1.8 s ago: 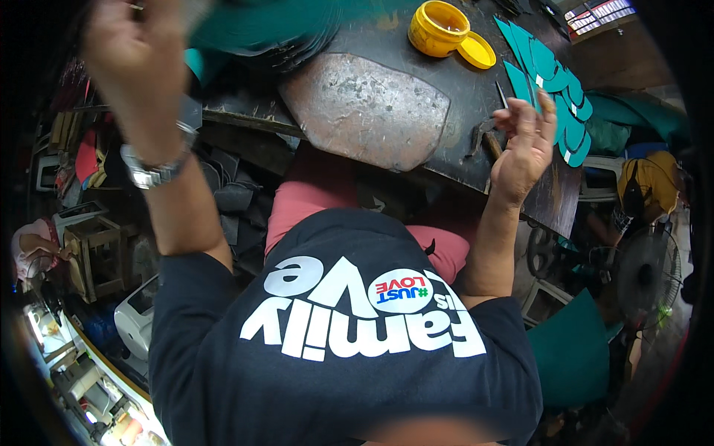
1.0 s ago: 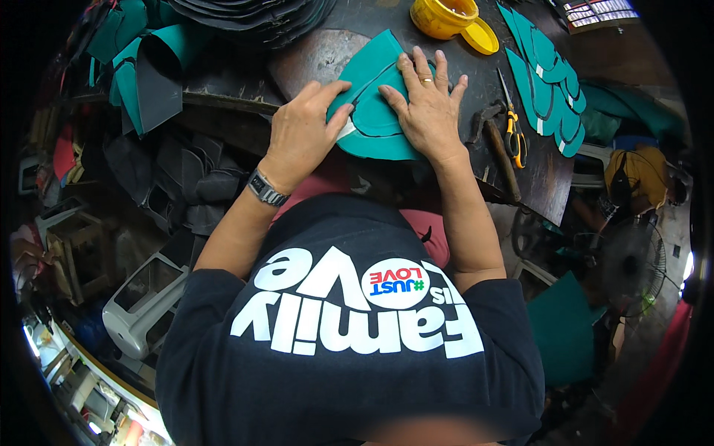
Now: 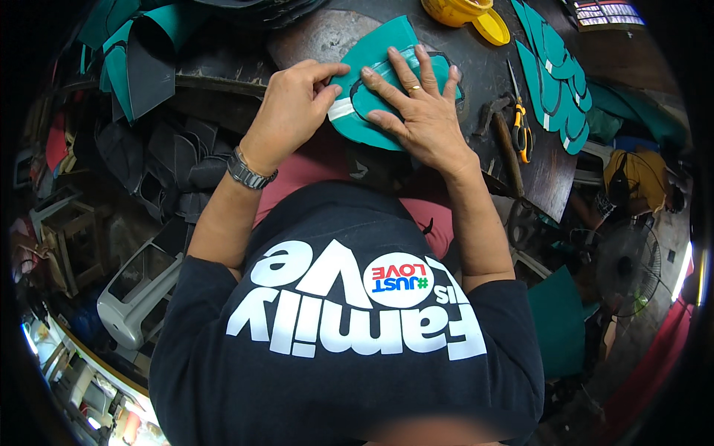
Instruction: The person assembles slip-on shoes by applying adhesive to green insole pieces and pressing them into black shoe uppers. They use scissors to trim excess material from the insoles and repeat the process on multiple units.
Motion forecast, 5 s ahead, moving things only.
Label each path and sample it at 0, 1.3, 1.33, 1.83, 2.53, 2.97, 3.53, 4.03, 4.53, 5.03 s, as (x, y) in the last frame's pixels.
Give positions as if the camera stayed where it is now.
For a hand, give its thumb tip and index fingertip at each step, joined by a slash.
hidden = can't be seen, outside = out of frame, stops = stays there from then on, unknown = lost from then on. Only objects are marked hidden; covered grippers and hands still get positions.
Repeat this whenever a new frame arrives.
green shoe upper with black backing: (385, 84) (376, 115) (374, 115) (364, 89) (359, 86) (372, 81) (380, 78) (439, 132) (593, 117) (580, 126)
left hand: (337, 87)/(345, 66) (371, 170)/(375, 172) (367, 170)/(372, 170) (313, 75)/(309, 58) (323, 55)/(323, 44) (323, 55)/(322, 45) (321, 54)/(320, 42) (417, 89)/(443, 76) (385, 90)/(395, 75) (386, 101)/(389, 88)
right hand: (366, 119)/(364, 75) (362, 113)/(356, 71) (360, 115)/(354, 72) (368, 86)/(397, 39) (351, 111)/(363, 56) (327, 142)/(330, 83) (327, 142)/(309, 107) (489, 128)/(474, 70) (595, 149)/(612, 150) (590, 138)/(603, 145)

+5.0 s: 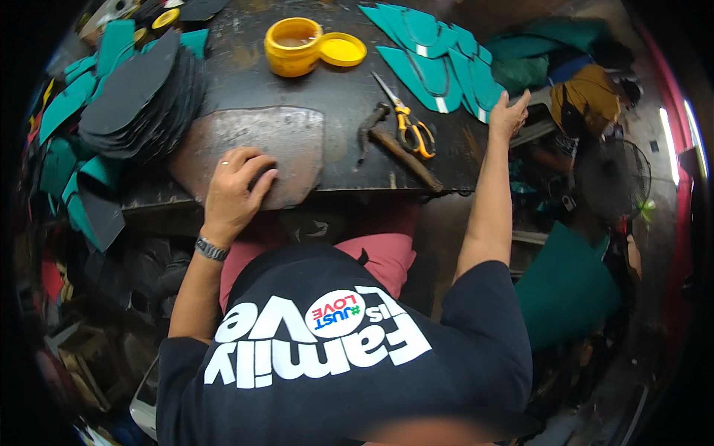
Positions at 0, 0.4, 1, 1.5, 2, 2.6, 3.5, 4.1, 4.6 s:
green shoe upper with black backing: (132, 87) (132, 87) (141, 75) (133, 126) (263, 166) (263, 167) (269, 170) (272, 178) (254, 177)
left hand: (270, 173)/(268, 161) (215, 156)/(213, 143) (183, 87)/(144, 75) (78, 113)/(84, 94) (228, 159)/(228, 141) (228, 178)/(230, 155) (226, 155)/(234, 132) (248, 127)/(264, 110) (222, 192)/(207, 164)
right hand: (501, 92)/(518, 90) (312, 34)/(310, 33) (309, 49)/(324, 34) (370, 68)/(352, 66) (285, 136)/(294, 112) (270, 165)/(292, 116) unknown

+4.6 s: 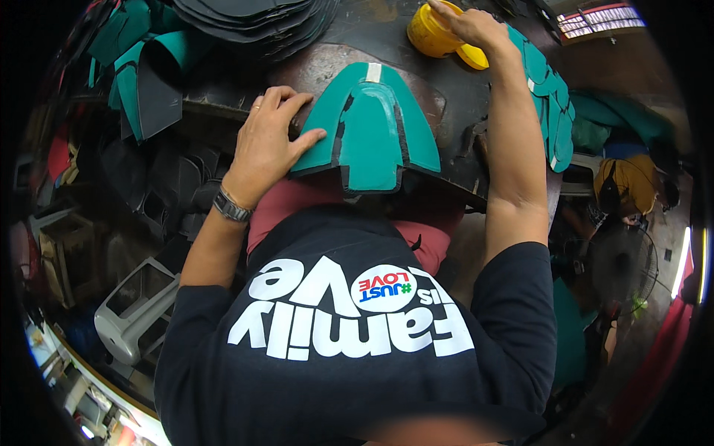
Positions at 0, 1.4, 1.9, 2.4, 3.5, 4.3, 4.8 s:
green shoe upper with black backing: (368, 128) (353, 119) (359, 116) (352, 123) (526, 105) (537, 101) (537, 101)
left hand: (318, 126)/(314, 91) (324, 89)/(326, 69) (323, 88)/(325, 70) (326, 88)/(327, 68) (411, 107)/(437, 92) (298, 7)/(283, 1) (295, 0)/outside
right hand: (435, 17)/(446, 16) (346, 134)/(344, 93) (330, 174)/(318, 136) (360, 112)/(365, 81) (548, 144)/(576, 127) (501, 41)/(484, 36) (437, 5)/(455, 6)

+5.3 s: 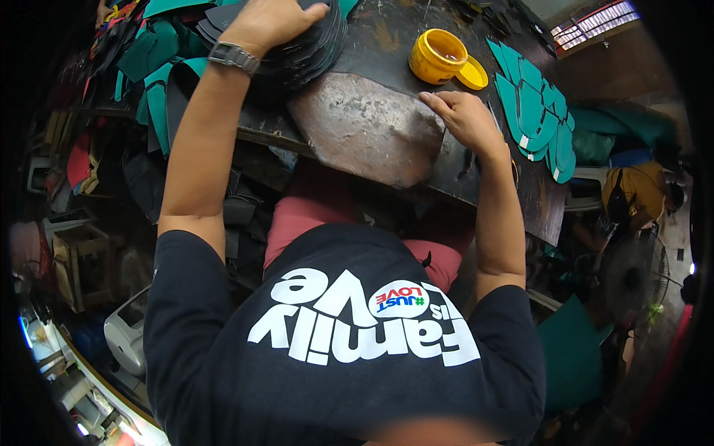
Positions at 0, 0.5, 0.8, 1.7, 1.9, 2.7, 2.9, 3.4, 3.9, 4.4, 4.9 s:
green shoe upper with black backing: (273, 16) (407, 120) (394, 133) (381, 134) (379, 133) (396, 139) (397, 141) (388, 144) (377, 145) (373, 146) (373, 136)
left hand: (308, 14)/(286, 18) (340, 82)/(343, 67) (349, 122)/(354, 108) (339, 146)/(344, 120) (338, 144)/(344, 120) (357, 95)/(364, 74) (345, 125)/(339, 103) (355, 145)/(336, 143) (342, 113)/(332, 110) (346, 100)/(338, 97) (360, 86)/(352, 83)
right hand: (423, 98)/(437, 105) (538, 132)/(521, 107) (440, 116)/(422, 103) (375, 147)/(389, 106) (363, 161)/(368, 119) (443, 50)/(442, 42) (449, 44)/(445, 31) (379, 119)/(384, 95) (361, 138)/(369, 98) (359, 144)/(360, 104) (369, 138)/(363, 107)

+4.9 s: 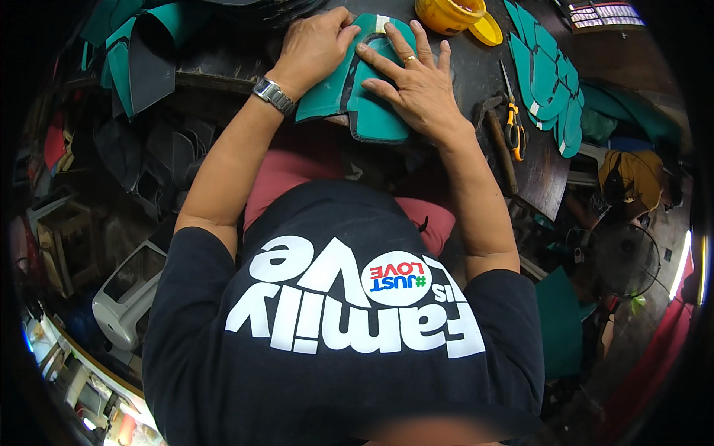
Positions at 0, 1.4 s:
right hand: (364, 86)/(358, 51) outside

